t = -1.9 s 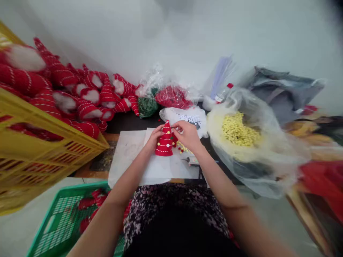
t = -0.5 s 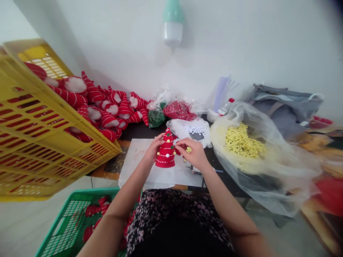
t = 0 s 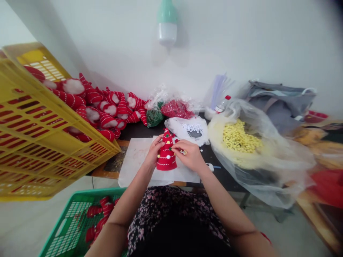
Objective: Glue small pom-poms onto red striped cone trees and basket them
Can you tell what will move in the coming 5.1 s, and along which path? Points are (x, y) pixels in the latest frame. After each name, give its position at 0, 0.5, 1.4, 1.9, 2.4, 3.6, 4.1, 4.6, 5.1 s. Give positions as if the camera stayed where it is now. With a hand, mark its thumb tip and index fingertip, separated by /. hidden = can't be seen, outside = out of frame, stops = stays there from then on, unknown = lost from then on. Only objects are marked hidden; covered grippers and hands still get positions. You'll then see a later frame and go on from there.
red striped cone tree: (167, 153) (170, 157) (161, 159) (150, 163) (96, 232) hidden hidden hidden hidden
red striped cone tree: hidden hidden hidden hidden hidden (161, 132) (159, 151) (157, 147) (155, 149)
white hot glue gun: (206, 167) (206, 167) (206, 167) (206, 167) (206, 167) (213, 164) (218, 163) (209, 161) (207, 162)
left hand: (166, 143)/(166, 136) (171, 147)/(170, 139) (159, 149)/(160, 143) (148, 154)/(148, 147) unknown
right hand: (174, 149)/(171, 151) (175, 141)/(171, 142) (177, 143)/(174, 144) (164, 158)/(163, 160) (209, 166)/(210, 166) (210, 174)/(221, 172) (210, 170)/(211, 167) (205, 164)/(208, 170) (178, 159)/(177, 156)

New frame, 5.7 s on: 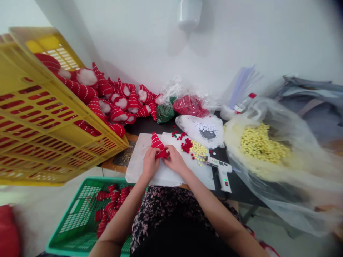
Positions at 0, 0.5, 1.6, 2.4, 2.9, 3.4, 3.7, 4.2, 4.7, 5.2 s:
red striped cone tree: (158, 146) (156, 149) (173, 154) (176, 152) (178, 154) (180, 153) (176, 149) stops
white hot glue gun: (221, 168) (221, 168) (221, 168) (221, 168) (221, 168) (225, 166) (232, 174) (207, 169) (201, 174) (201, 174)
left hand: (156, 158)/(160, 153) (151, 160)/(155, 155) (167, 162)/(170, 156) (178, 159)/(177, 152) (177, 140)/(171, 138) (183, 141)/(178, 136) (180, 137)/(179, 134) stops
right hand: (166, 158)/(162, 149) (161, 158)/(157, 149) (181, 161)/(178, 157) (183, 161)/(176, 146) (203, 163)/(204, 156) (222, 178)/(231, 176) (218, 181)/(221, 176) (200, 173)/(198, 171) (197, 179)/(197, 177) (197, 179)/(198, 174)

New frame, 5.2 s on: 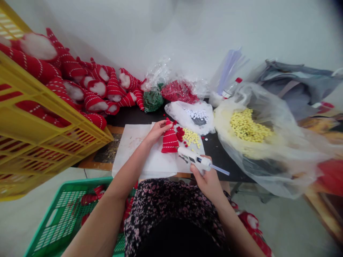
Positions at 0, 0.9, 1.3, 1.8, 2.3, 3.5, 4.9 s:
white hot glue gun: (197, 160) (210, 157) (195, 154) (195, 154) (205, 153) (208, 156) (192, 163)
right hand: (193, 165)/(193, 161) (204, 161)/(200, 162) (190, 160)/(188, 165) (191, 161)/(188, 162) (199, 158)/(194, 162) (202, 160)/(198, 160) (189, 169)/(188, 166)

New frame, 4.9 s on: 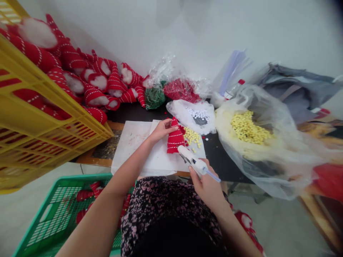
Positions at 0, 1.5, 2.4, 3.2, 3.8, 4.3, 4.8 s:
white hot glue gun: (194, 161) (210, 151) (211, 146) (209, 143) (203, 143) (208, 144) (203, 139)
right hand: (191, 168)/(190, 164) (202, 157)/(198, 158) (199, 153)/(196, 163) (197, 151)/(193, 155) (193, 151)/(192, 158) (198, 151)/(195, 153) (193, 146)/(190, 151)

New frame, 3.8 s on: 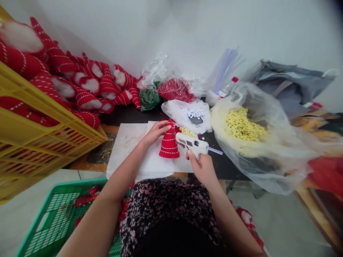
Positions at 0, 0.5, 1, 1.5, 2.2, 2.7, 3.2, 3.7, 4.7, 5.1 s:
white hot glue gun: (194, 145) (199, 146) (194, 141) (194, 141) (215, 157) (212, 155) stops
right hand: (188, 152)/(187, 159) (193, 152)/(191, 153) (188, 147)/(186, 151) (187, 148)/(186, 154) (211, 159)/(215, 166) (204, 145)/(204, 145) (191, 138)/(188, 137) unknown

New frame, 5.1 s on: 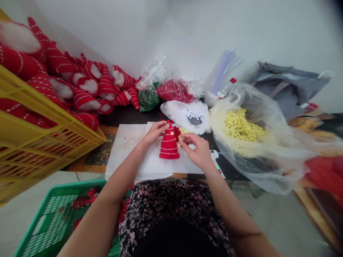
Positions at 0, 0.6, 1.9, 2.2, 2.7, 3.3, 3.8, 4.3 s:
small yellow pom-pom: (180, 138) hidden (163, 148) (164, 149) (164, 149) (164, 150) (161, 150) (161, 150)
right hand: (181, 142)/(177, 137) (165, 148)/(155, 141) (175, 148)/(175, 150) (172, 148)/(168, 148) (171, 150)/(164, 151) (178, 142)/(172, 132) (177, 151)/(185, 134) (186, 145)/(183, 139)

